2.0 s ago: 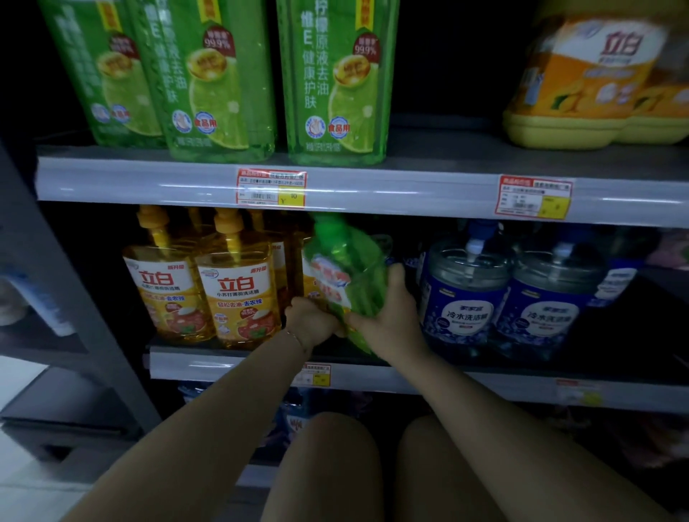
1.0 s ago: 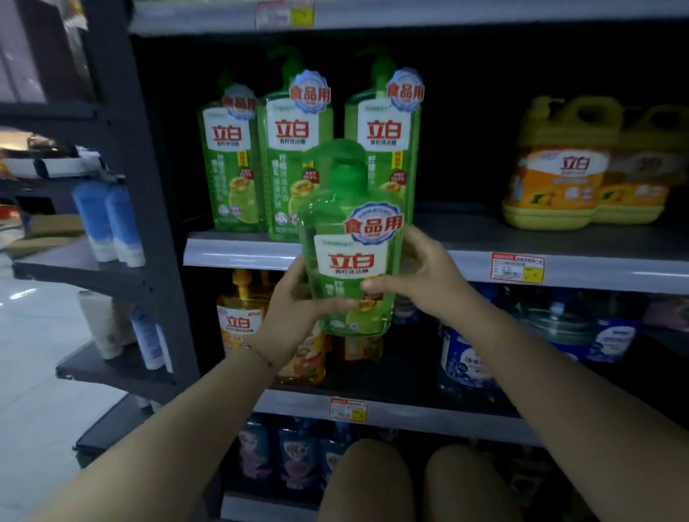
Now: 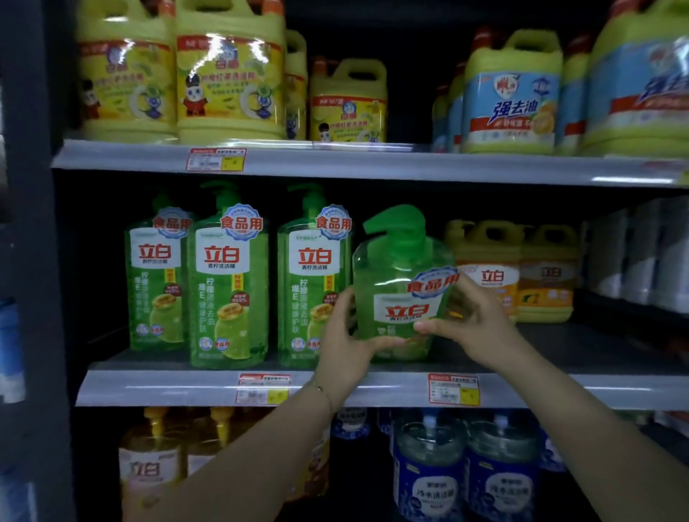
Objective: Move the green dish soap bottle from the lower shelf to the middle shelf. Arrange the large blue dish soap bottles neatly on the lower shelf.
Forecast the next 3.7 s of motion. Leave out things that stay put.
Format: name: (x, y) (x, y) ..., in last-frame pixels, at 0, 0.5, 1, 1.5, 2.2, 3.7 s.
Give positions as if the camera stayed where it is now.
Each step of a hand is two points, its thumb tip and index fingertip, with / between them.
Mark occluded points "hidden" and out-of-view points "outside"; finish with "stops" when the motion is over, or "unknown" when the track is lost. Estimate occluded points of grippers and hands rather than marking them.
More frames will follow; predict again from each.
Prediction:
green dish soap pump bottle: (401, 293) (399, 285) (392, 280) (381, 283) (382, 302) (382, 302)
large blue dish soap bottle: (431, 474) (431, 474) (431, 474) (431, 474) (431, 474) (447, 466)
large blue dish soap bottle: (502, 474) (502, 474) (502, 474) (502, 474) (502, 474) (558, 460)
left hand: (402, 343)/(371, 292) (404, 321)/(377, 281) (384, 314)/(359, 269) (350, 326)/(341, 274) (396, 387)/(394, 374) (463, 507)/(424, 456)
right hand: (417, 331)/(423, 275) (412, 307)/(413, 261) (397, 278)/(411, 259) (380, 280)/(401, 263) (418, 363)/(421, 363) (538, 493)/(528, 454)

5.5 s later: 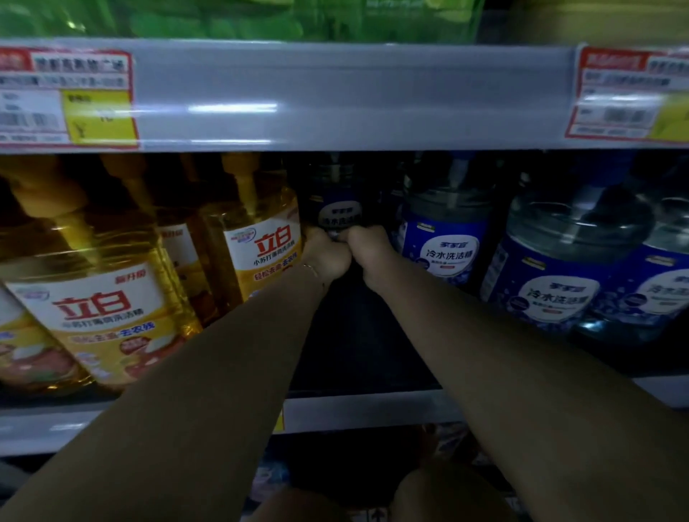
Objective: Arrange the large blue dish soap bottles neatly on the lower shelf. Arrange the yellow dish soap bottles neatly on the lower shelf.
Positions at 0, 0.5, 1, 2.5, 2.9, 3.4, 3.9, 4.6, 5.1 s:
large blue dish soap bottle: (338, 207) (339, 206) (354, 241) (463, 277) stops
yellow dish soap pump bottle: (258, 248) (258, 248) (258, 248) (258, 248) (258, 248) (241, 250) (256, 257) (240, 271) (222, 283)
yellow dish soap pump bottle: (108, 312) (108, 312) (108, 312) (108, 312) (84, 319) (91, 308) (87, 302) stops
yellow dish soap pump bottle: (21, 339) (21, 339) (21, 339) (21, 339) outside outside outside outside outside
left hand: (334, 244)/(336, 245) (350, 234)/(351, 229) (366, 282)/(327, 271) (300, 353)/(298, 310) (105, 384)/(50, 340) (76, 353)/(62, 345) (159, 332)/(92, 310) (156, 317)/(93, 292) (125, 333)/outside
right hand: (335, 238)/(351, 229) (331, 233)/(335, 232) (362, 263)/(365, 238) (362, 316)/(355, 288) (116, 340)/(163, 281) (208, 313)/(225, 318) (226, 295)/(275, 237) (224, 305)/(272, 244) (205, 321)/(252, 263)

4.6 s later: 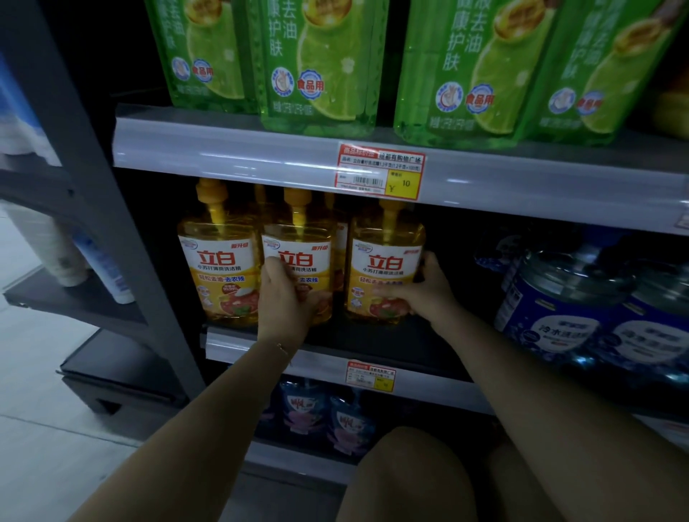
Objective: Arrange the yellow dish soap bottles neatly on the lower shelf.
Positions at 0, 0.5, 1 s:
yellow dish soap pump bottle: (384, 269) (371, 275) (370, 273)
left hand: (320, 290)/(292, 265) (304, 296)/(199, 265) (306, 305)/(200, 266)
right hand: (369, 291)/(402, 253) (354, 299)/(384, 264) (352, 297)/(390, 268)

